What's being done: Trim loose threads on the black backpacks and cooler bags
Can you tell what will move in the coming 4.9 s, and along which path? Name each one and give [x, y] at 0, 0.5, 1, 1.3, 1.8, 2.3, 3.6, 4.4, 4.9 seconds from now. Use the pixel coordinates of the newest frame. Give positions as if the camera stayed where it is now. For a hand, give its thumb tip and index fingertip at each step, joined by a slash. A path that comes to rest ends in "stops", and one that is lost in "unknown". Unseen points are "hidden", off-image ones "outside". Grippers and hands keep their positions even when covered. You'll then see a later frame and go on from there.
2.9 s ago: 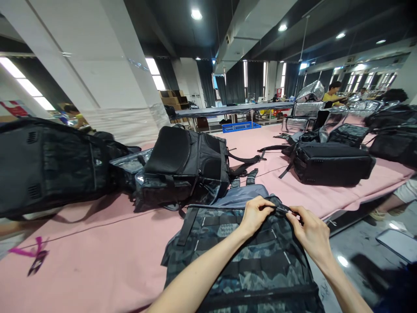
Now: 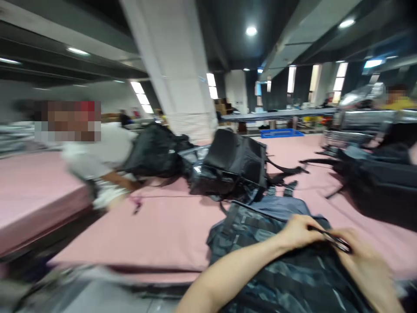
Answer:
dark camouflage backpack: [280, 265] [280, 262] [280, 259] [279, 267] [282, 268] [281, 268] [281, 279] stops
small black thread snips: hidden hidden [368, 231] [349, 240] [353, 246] [344, 239] [366, 246] [365, 254] [362, 261]

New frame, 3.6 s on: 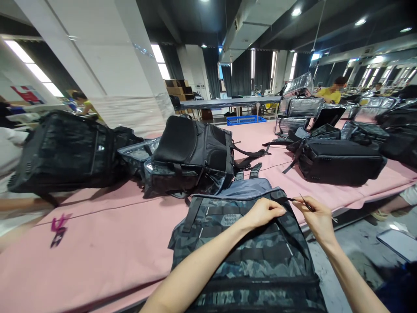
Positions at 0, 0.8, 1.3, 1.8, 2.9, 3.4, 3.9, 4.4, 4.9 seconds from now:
dark camouflage backpack: [246, 252] [246, 255] [246, 254] [247, 250] [237, 244] [235, 249] [236, 240] [242, 240] [242, 240]
small black thread snips: [307, 204] [306, 211] [304, 217] [357, 208] hidden [213, 213] [225, 189] [234, 192] [230, 195]
left hand: [285, 215]/[288, 215] [279, 214]/[280, 215] [274, 202]/[275, 205] [274, 210]/[273, 213] [199, 228]/[191, 240] [203, 219]/[206, 207] [201, 215]/[204, 203] [214, 199]/[217, 198] [214, 201]/[218, 198]
right hand: [294, 202]/[292, 200] [294, 209]/[294, 209] [301, 216]/[293, 212] [326, 209]/[322, 201] unknown

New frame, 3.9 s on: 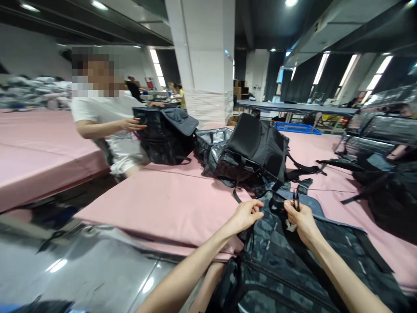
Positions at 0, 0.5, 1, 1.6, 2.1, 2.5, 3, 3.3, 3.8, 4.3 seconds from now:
dark camouflage backpack: [300, 261] [310, 266] stops
small black thread snips: [296, 202] [304, 208] [301, 209] [298, 209] [298, 208] [304, 217] [311, 211] [303, 208] [307, 211] [301, 208]
left hand: [264, 215]/[267, 205] [282, 206]/[283, 206] [280, 207]/[284, 206] [280, 208]/[284, 207] [286, 207]/[288, 207] [293, 206]/[294, 209] [287, 202]/[286, 204] [289, 204]/[289, 206] [287, 205]/[289, 206] [286, 206]/[290, 206]
right hand: [285, 202]/[285, 208] [297, 208]/[301, 199] [299, 210]/[299, 206] [300, 210]/[299, 206] [297, 212]/[295, 207] [305, 212]/[299, 207] [302, 210]/[302, 203] [301, 211]/[299, 204] [304, 212]/[302, 207] [305, 213]/[304, 207]

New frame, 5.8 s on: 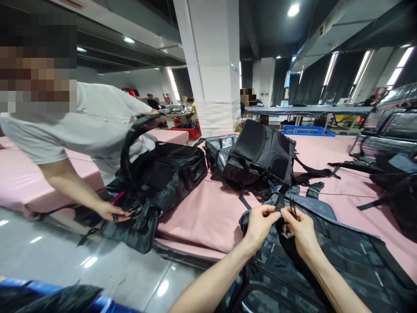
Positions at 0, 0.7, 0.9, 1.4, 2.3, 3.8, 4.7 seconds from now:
dark camouflage backpack: [309, 265] [312, 264] [309, 269] [305, 266] [309, 275] [308, 276] [309, 285]
small black thread snips: [293, 210] [295, 210] [290, 208] [292, 207] [281, 219] hidden [279, 211]
left hand: [281, 214]/[280, 211] [280, 212]/[277, 214] [282, 213]/[280, 213] [269, 223]/[271, 215] [271, 222]/[274, 221] [266, 219]/[270, 224] [271, 215]/[271, 207]
right hand: [283, 208]/[283, 213] [294, 210]/[292, 208] [284, 207]/[288, 216] [284, 208]/[290, 215] [280, 219]/[276, 219] unknown

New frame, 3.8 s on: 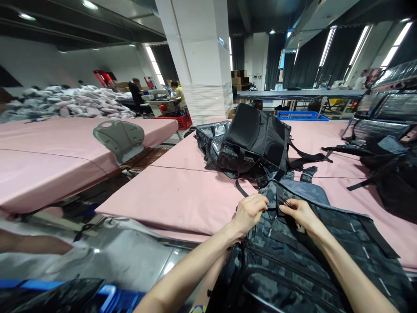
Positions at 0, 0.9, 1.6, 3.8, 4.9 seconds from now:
dark camouflage backpack: [303, 256] [303, 264] [305, 256] [263, 205] [253, 211]
small black thread snips: hidden [275, 198] [288, 204] [323, 219] [321, 222]
left hand: [262, 206]/[266, 210] [267, 202]/[267, 194] [270, 201]/[267, 200] [237, 202]/[241, 194] [282, 204]/[285, 213]

